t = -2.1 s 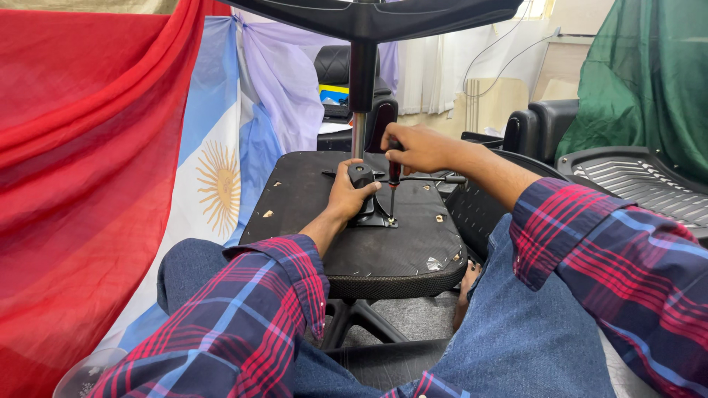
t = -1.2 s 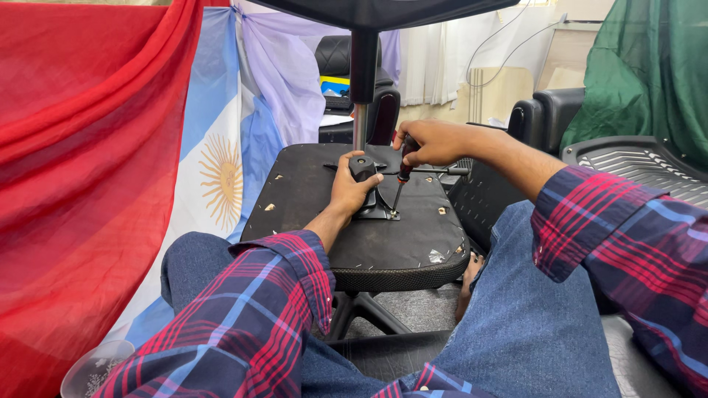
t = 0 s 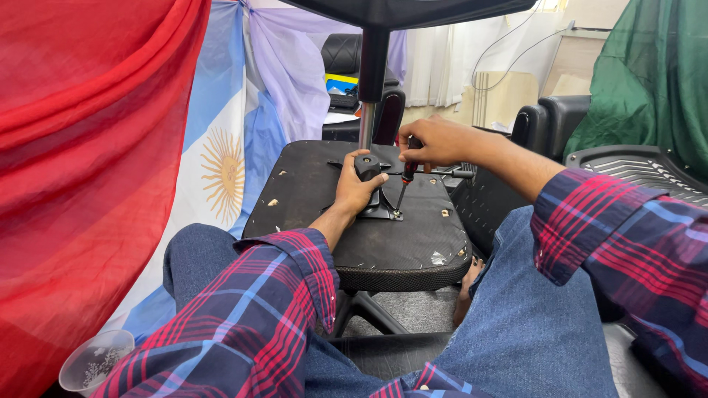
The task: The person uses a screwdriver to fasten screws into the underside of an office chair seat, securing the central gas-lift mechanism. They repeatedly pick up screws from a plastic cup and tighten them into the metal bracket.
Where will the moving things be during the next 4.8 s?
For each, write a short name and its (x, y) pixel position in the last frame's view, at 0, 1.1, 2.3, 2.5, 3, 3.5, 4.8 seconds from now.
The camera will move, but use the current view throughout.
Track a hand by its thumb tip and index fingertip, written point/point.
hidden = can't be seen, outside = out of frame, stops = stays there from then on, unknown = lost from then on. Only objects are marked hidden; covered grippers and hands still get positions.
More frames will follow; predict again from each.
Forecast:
left hand: (386, 178)/(367, 153) (387, 179)/(368, 153) (386, 180)/(366, 153) (386, 180)/(366, 153) (381, 182)/(364, 156) (344, 164)/(385, 128) (380, 180)/(376, 156)
right hand: (405, 160)/(411, 157) (407, 165)/(407, 151) (409, 162)/(412, 149) (412, 168)/(409, 152) (404, 156)/(403, 139) (412, 160)/(389, 130) (413, 149)/(415, 147)

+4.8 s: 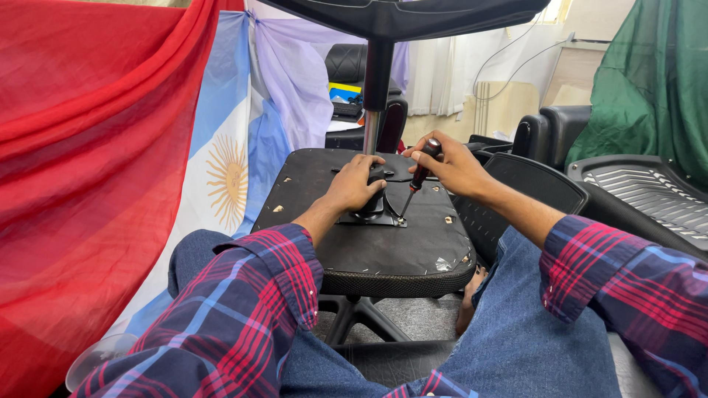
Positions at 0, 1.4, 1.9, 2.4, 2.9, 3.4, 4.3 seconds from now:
right hand: (416, 155)/(418, 153) (418, 173)/(410, 156) (411, 162)/(417, 157) stops

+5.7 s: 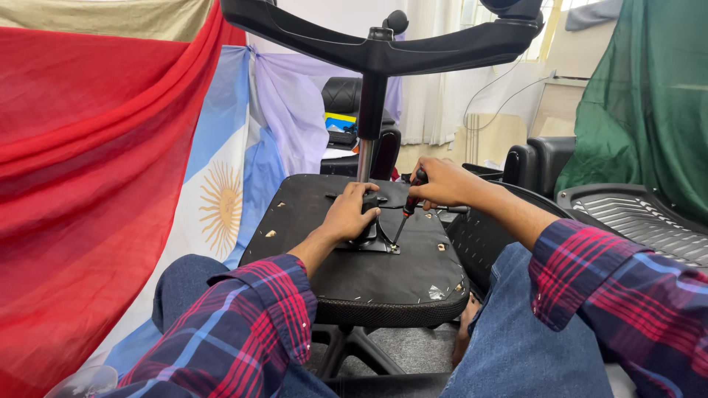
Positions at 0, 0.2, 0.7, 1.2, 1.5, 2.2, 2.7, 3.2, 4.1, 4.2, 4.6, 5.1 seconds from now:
left hand: (378, 213)/(375, 188) (378, 213)/(374, 188) (381, 215)/(374, 194) (382, 208)/(367, 187) (382, 209)/(366, 187) (384, 211)/(367, 187) (382, 208)/(364, 185) (381, 207)/(364, 186) (354, 247)/(339, 206) stops
right hand: (412, 192)/(419, 182) (415, 191)/(421, 182) (407, 192)/(405, 179) (399, 188)/(402, 177) (404, 188)/(407, 177) (402, 192)/(400, 178) (402, 192)/(403, 179) (399, 189)/(406, 176) (403, 193)/(404, 178) (399, 191)/(407, 178) (397, 176)/(398, 175) (403, 186)/(407, 176)

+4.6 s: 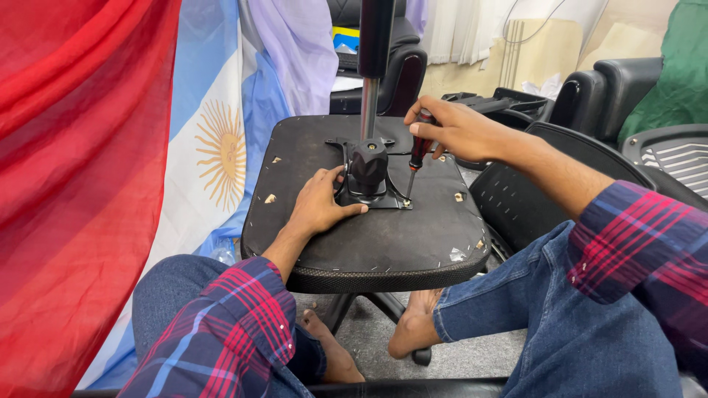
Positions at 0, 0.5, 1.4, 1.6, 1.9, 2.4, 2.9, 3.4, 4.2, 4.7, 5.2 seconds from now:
right hand: (414, 127)/(415, 124) (422, 139)/(427, 125) (416, 138)/(414, 124) (419, 138)/(414, 122) (419, 139)/(413, 123) (416, 141)/(410, 121) (407, 132)/(422, 128) (427, 146)/(418, 124) (419, 131)/(430, 125) (403, 141)/(417, 134) (421, 136)/(421, 128)

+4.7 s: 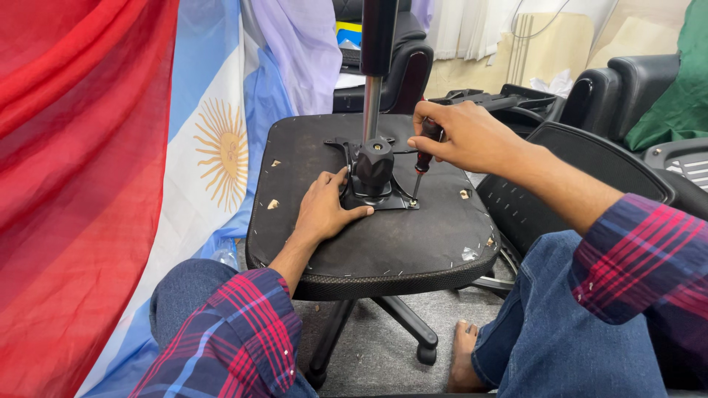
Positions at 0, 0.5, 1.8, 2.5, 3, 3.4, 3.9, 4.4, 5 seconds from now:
left hand: (372, 213)/(344, 167) (368, 215)/(346, 167) (396, 170)/(384, 144) (397, 170)/(384, 144) (397, 170)/(384, 142) (394, 167)/(381, 141) (393, 165)/(382, 139) (392, 164)/(379, 138) (375, 174)/(358, 143)
right hand: (412, 144)/(426, 136) (430, 138)/(430, 129) (430, 155)/(419, 131) (432, 153)/(420, 131) (424, 144)/(434, 130) (431, 144)/(441, 132) (426, 140)/(437, 127) (422, 141)/(434, 129) (431, 145)/(437, 126)

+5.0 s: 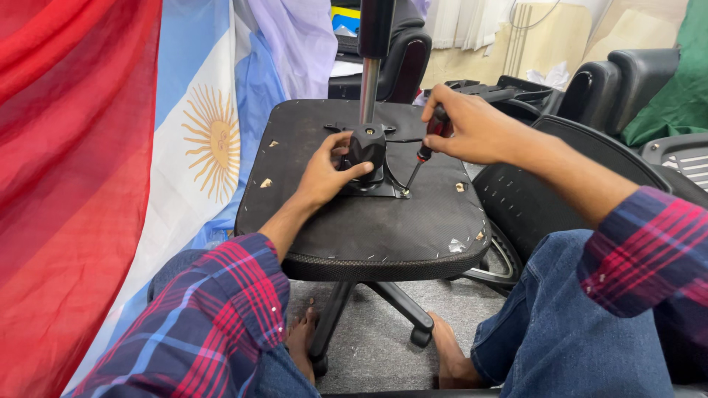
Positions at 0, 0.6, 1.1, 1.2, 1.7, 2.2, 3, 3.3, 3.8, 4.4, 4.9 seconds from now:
red and black screwdriver: (426, 148) (432, 151) (439, 145) (438, 144) (462, 147) (478, 164) (469, 180) (473, 184) (462, 179) (475, 156) (464, 153)
left hand: (369, 167)/(353, 134) (319, 175)/(305, 155) (321, 177)/(305, 157) (320, 177)/(304, 158) (325, 178)/(307, 157) (326, 178)/(308, 157) (348, 186)/(339, 162) (368, 205)/(342, 163) (359, 201)/(340, 165) (346, 200)/(342, 167) (343, 198)/(341, 166)
right hand: (427, 138)/(433, 118) (437, 138)/(441, 118) (439, 135)/(450, 106) (442, 136)/(452, 112) (488, 129)/(491, 142) (505, 162)/(504, 175) (492, 172)/(494, 180) (496, 178)/(493, 183) (482, 166)/(491, 179) (491, 136)/(507, 146) (473, 132)/(491, 136)

